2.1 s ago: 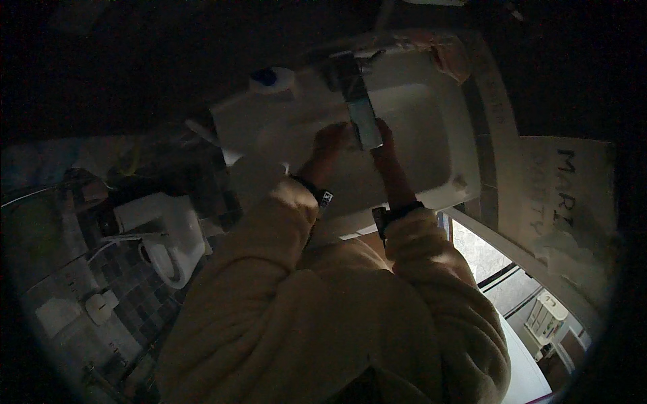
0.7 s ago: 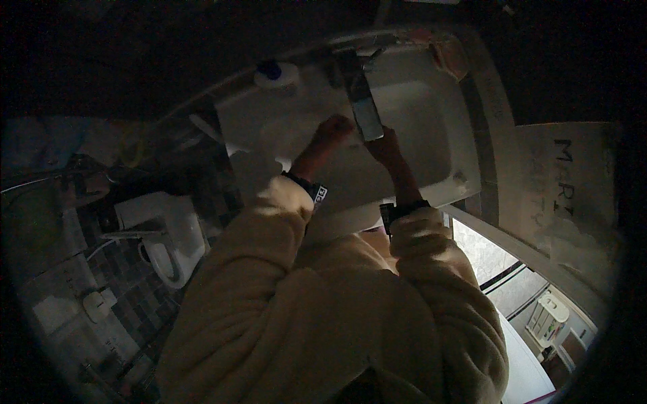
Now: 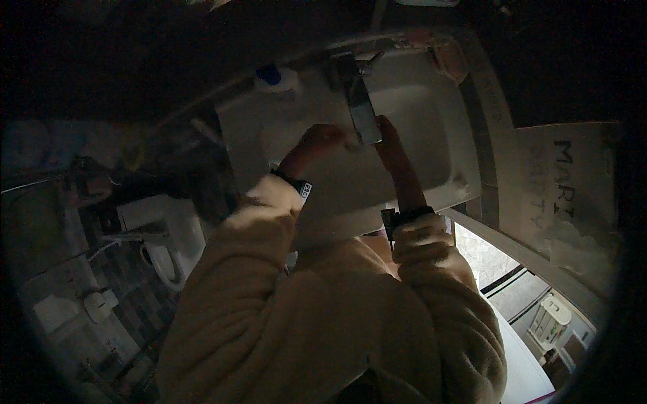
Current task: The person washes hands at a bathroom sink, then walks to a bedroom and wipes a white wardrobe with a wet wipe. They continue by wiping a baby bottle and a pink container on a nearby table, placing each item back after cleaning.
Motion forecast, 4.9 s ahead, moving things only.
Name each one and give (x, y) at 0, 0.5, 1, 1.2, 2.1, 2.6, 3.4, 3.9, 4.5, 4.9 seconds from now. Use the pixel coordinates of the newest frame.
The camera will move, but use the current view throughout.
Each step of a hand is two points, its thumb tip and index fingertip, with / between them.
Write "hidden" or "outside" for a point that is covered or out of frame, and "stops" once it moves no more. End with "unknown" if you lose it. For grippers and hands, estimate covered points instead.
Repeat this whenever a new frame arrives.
white wet wipe: (350, 135) (351, 133) (353, 131) (355, 132) (357, 139) (358, 143) (367, 149) (379, 158) (373, 150) (364, 142)
left hand: (345, 139)/(342, 136) (350, 142)/(345, 137) (348, 132)/(345, 134) (353, 132)/(354, 129) (359, 144)/(363, 137) (353, 145)/(361, 142) (353, 149)/(365, 149) (377, 149)/(383, 148) (370, 144)/(369, 140) (355, 132)/(353, 130)
right hand: (367, 131)/(367, 118) (364, 128)/(359, 119) (371, 139)/(375, 123) (357, 143)/(360, 133) (342, 147)/(346, 134) (366, 137)/(368, 124) (372, 143)/(371, 129) (389, 176)/(390, 162) (379, 161)/(384, 142) (388, 156)/(388, 148)

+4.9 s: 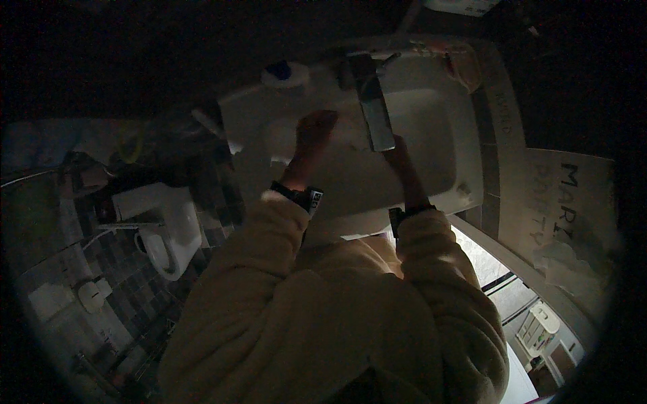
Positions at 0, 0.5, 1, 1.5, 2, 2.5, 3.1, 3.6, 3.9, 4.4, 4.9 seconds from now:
white wet wipe: (348, 129) (344, 130) (348, 139) (349, 136) (357, 140) (365, 143) hidden hidden hidden (339, 128) (332, 117)
left hand: (336, 117)/(335, 115) (328, 125)/(324, 121) (345, 128)/(341, 125) (342, 125)/(332, 114) (362, 139)/(365, 133) (356, 145)/(362, 139) (381, 145)/(380, 133) (367, 151)/(364, 137) (369, 143)/(364, 126) (337, 153)/(327, 134) (340, 111)/(335, 115)
right hand: (373, 146)/(374, 138) (379, 125)/(375, 126) (367, 132)/(366, 125) (363, 131)/(363, 123) (351, 147)/(356, 136) (376, 132)/(378, 122) (371, 147)/(373, 137) (362, 128)/(363, 120) (349, 143)/(352, 134) (343, 116)/(345, 110) (337, 124)/(344, 114)

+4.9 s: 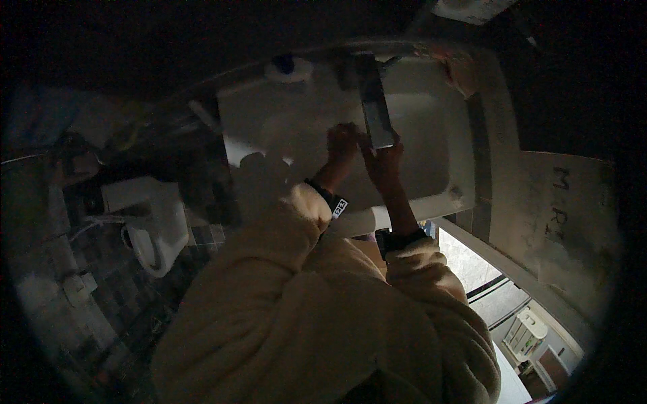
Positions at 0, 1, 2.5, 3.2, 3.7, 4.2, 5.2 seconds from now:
white wet wipe: (358, 135) (360, 151) hidden (366, 137) (367, 145) hidden hidden
left hand: (365, 130)/(359, 133) (361, 135)/(357, 137) (364, 144)/(364, 131) (361, 156)/(358, 142) (372, 153)/(377, 151) (368, 149)/(369, 146) (377, 142)/(374, 134)
right hand: (364, 143)/(370, 135) (363, 147)/(371, 135) (355, 129)/(356, 122) (369, 147)/(378, 128) (377, 150)/(386, 130) (352, 151)/(355, 140) (362, 132)/(366, 122)

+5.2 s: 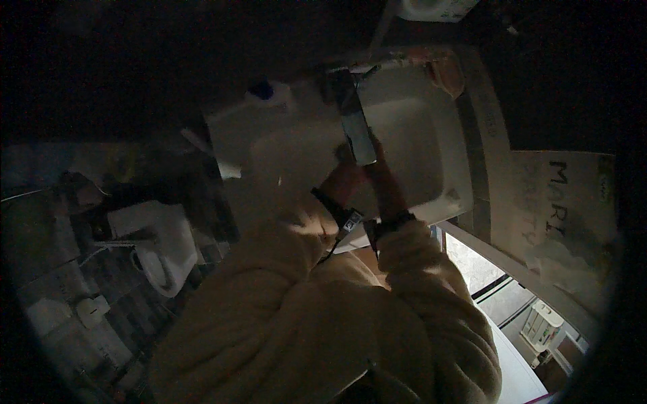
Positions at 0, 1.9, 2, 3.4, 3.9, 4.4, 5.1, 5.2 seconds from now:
white wet wipe: hidden hidden hidden (285, 181) (294, 184) (313, 192) (345, 204) (340, 198)
small crumpled white wipe: (452, 198) (452, 198) (452, 198) (452, 198) (406, 173) hidden hidden hidden
chrome faucet lever: (369, 73) (369, 73) (343, 65) (308, 75) (308, 75) (308, 75) hidden hidden
left hand: (362, 152)/(360, 144) (314, 188)/(308, 177) (313, 187)/(307, 177) (274, 176)/(287, 167) (304, 183)/(301, 168) (345, 173)/(351, 170) (351, 191)/(356, 189) (349, 189)/(354, 186)
right hand: (349, 143)/(352, 132) (360, 90)/(362, 74) (357, 82)/(358, 66) (295, 163)/(291, 158) (397, 170)/(403, 163) (345, 193)/(346, 173) (358, 188)/(357, 169) (369, 193)/(367, 173)

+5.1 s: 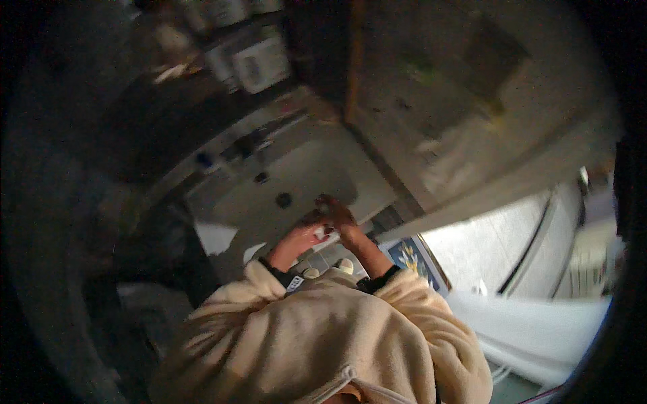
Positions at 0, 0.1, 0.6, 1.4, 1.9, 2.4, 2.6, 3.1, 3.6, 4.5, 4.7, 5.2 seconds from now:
white wet wipe: (321, 232) (316, 229) (373, 241) (461, 255) (492, 266) (506, 286) (512, 275) (527, 266) (536, 247) (553, 224) (560, 209) (547, 147)
left hand: (322, 218)/(327, 216) (320, 217)/(324, 215) (375, 239)/(389, 249) (470, 246)/(474, 253) (501, 262)/(500, 267) (515, 282)/(512, 287) (520, 272)/(518, 276) (534, 262)/(532, 267) (540, 241)/(538, 246) (555, 224)/(552, 225) (562, 210)/(559, 209) (549, 143)/(547, 143)
right hand: (327, 212)/(322, 200) (337, 212)/(332, 199) (375, 224)/(384, 213) (472, 333)/(474, 323) (410, 396)/(411, 396) outside (354, 403)/outside (364, 395)/(357, 401) (470, 335)/(467, 342) (522, 288)/(520, 291) (555, 235)/(554, 234) (548, 144)/(548, 144)

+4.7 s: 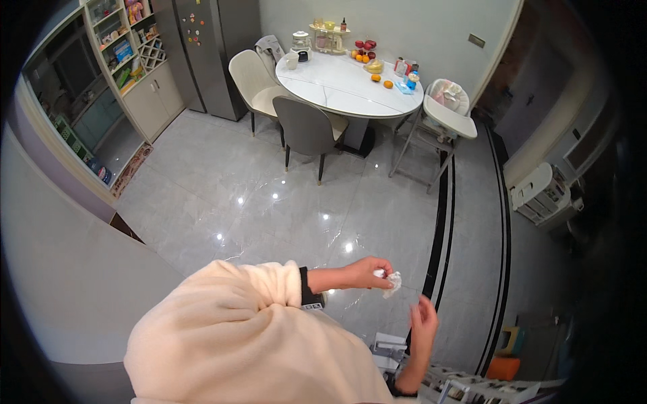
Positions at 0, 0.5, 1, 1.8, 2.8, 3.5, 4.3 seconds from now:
white wet wipe: (390, 283) (310, 191) (248, 136) (168, 119) (105, 123) (78, 179) (43, 213)
small crumpled white wipe: hidden hidden (236, 148) (163, 128) (92, 159) hidden hidden
left hand: (392, 286)/(390, 281) (309, 182)/(309, 182) (242, 134)/(246, 133) (161, 117)/(163, 119) (95, 151)/(97, 153) (78, 171)/(78, 171) (51, 210)/(50, 213)
right hand: (410, 312)/(413, 306) (316, 179)/(316, 178) (254, 130)/(253, 130) (166, 113)/(165, 113) (100, 120)/(102, 119) (74, 158)/(72, 159) (38, 196)/(39, 210)

